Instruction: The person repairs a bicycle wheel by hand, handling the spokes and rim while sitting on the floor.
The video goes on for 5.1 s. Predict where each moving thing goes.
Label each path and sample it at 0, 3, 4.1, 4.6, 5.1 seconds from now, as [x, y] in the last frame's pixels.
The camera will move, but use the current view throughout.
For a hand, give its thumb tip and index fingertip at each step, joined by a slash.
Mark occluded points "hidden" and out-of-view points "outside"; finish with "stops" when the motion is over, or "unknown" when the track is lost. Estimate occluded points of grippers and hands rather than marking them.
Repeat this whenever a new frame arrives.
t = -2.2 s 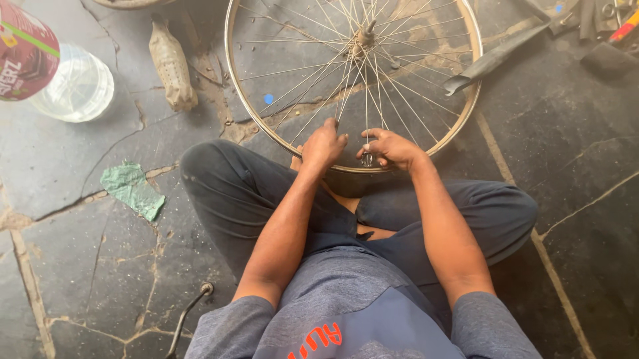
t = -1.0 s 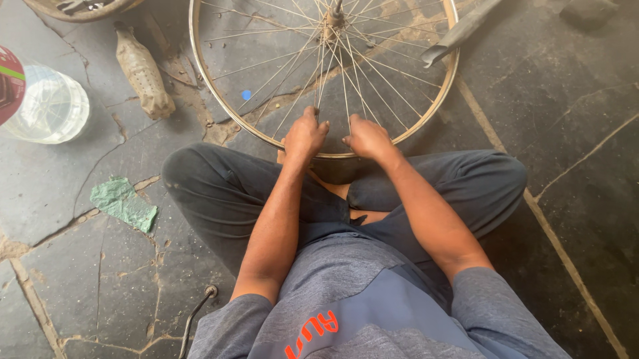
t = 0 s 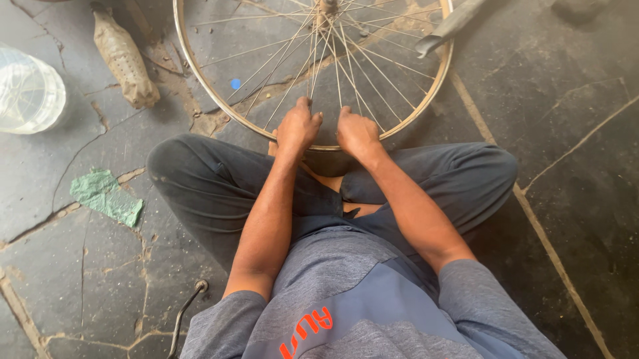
spoked bicycle wheel: [316, 18] [332, 93] [306, 103] [306, 103] [321, 112]
small round metal spoke wrench: hidden [316, 103] [355, 98] [358, 99] [358, 103]
left hand: [320, 115]/[306, 103] [301, 99]/[295, 105] unknown
right hand: [341, 133]/[348, 112] [321, 112]/[319, 97] [361, 95]/[357, 90] [364, 95]/[361, 88] [360, 93]/[359, 91]

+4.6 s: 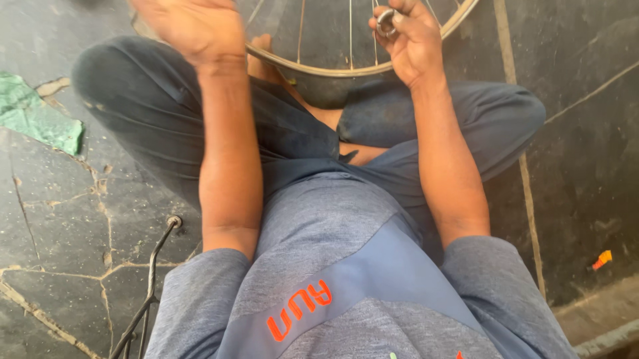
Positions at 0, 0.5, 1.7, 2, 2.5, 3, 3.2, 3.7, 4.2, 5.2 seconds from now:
spoked bicycle wheel: [329, 20] [354, 35] [337, 18] [334, 6] outside outside outside outside outside outside
small round metal spoke wrench: [386, 22] [384, 27] [358, 54] [354, 55] [351, 54] [351, 52] hidden hidden hidden [362, 59]
right hand: [397, 17]/[393, 5] [389, 13]/[389, 10] [363, 42]/[367, 27] [361, 34]/[357, 33] [356, 50]/[362, 52] [354, 54]/[358, 59] [341, 57]/[352, 57] [336, 67]/[336, 66] [335, 58]/[335, 56] [364, 45]/[359, 41]

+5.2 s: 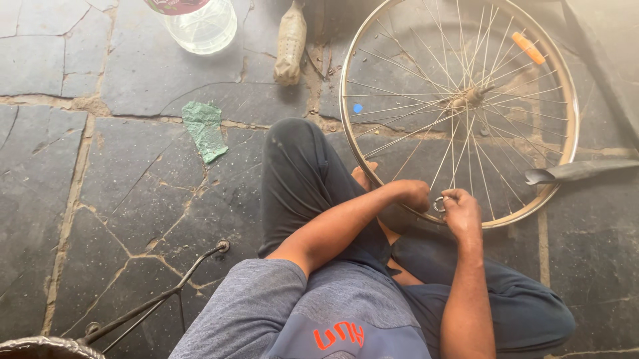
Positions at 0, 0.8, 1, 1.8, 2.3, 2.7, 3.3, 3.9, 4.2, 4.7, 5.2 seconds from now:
spoked bicycle wheel: [461, 105] [462, 109] [465, 102] [469, 98] [470, 97] [470, 99] [469, 103] [475, 112] [471, 104] [477, 103] [477, 105]
small round metal spoke wrench: [440, 204] [413, 236] [414, 235] hidden hidden hidden [439, 228] hidden hidden hidden hidden
left hand: [423, 208]/[418, 205] [428, 207]/[420, 198] [427, 208]/[422, 195] [434, 206]/[435, 205] [437, 203]/[435, 206] [437, 206]/[435, 207] [434, 208]/[435, 208] [437, 215]/[438, 215] [435, 212]/[439, 214] [439, 219]/[445, 213] [438, 220]/[445, 215]
right hand: [446, 196]/[443, 192] [417, 223]/[416, 215] [419, 217]/[418, 213] [454, 217]/[456, 216] [457, 214]/[463, 214] [457, 216]/[462, 216] [454, 214]/[457, 217] [449, 225]/[456, 223] [447, 225]/[449, 223] stops

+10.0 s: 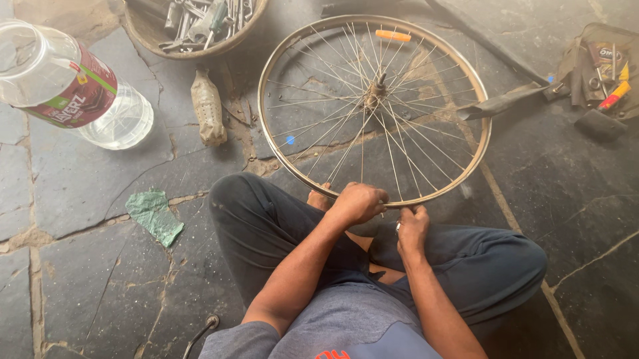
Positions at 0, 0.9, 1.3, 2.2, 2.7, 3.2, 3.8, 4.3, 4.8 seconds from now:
spoked bicycle wheel: [374, 106] [371, 94] [367, 100] [368, 102] [364, 98] [370, 103] [366, 95] [364, 97] [370, 89]
left hand: [384, 209]/[383, 202] [385, 178]/[387, 165] [391, 197]/[396, 193] [390, 202]/[387, 198] [378, 172]/[386, 152] [378, 170]/[363, 146] [376, 169]/[373, 147] [385, 194]/[388, 185] [383, 207]/[388, 194]
right hand: [402, 207]/[403, 203] [398, 204]/[400, 200] [397, 203]/[399, 199] [396, 204]/[397, 200] [424, 198]/[427, 193] [409, 200]/[405, 198] [375, 202]/[372, 205] [380, 200]/[374, 204] [420, 190]/[414, 194]

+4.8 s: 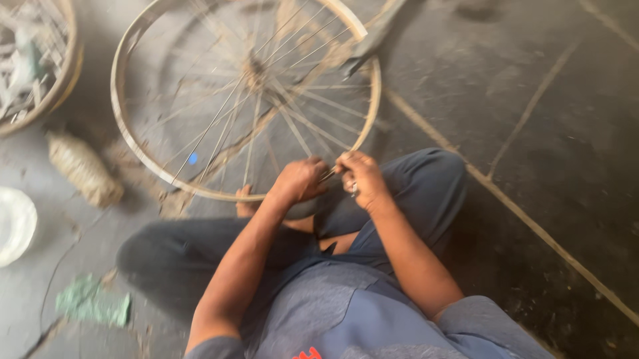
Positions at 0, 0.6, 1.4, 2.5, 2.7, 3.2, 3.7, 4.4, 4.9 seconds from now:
small round metal spoke wrench: [353, 187] [338, 197] [329, 183] [339, 197] [341, 194] [345, 171] [339, 162] [330, 166] [330, 166]
left hand: [324, 186]/[323, 172] [324, 172]/[320, 167] [319, 180]/[324, 142] [322, 186]/[325, 156] [322, 188]/[325, 158] [312, 160]/[310, 143] [290, 156]/[291, 146] [154, 219]/[154, 211] [94, 199]/[98, 182]
right hand: [346, 154]/[343, 161] [334, 169]/[331, 173] [332, 171]/[331, 167] [336, 177]/[335, 169] [338, 175]/[338, 171] [355, 150]/[354, 149] [349, 134]/[344, 141] [373, 132]/[366, 131] [538, 164]/[531, 160]

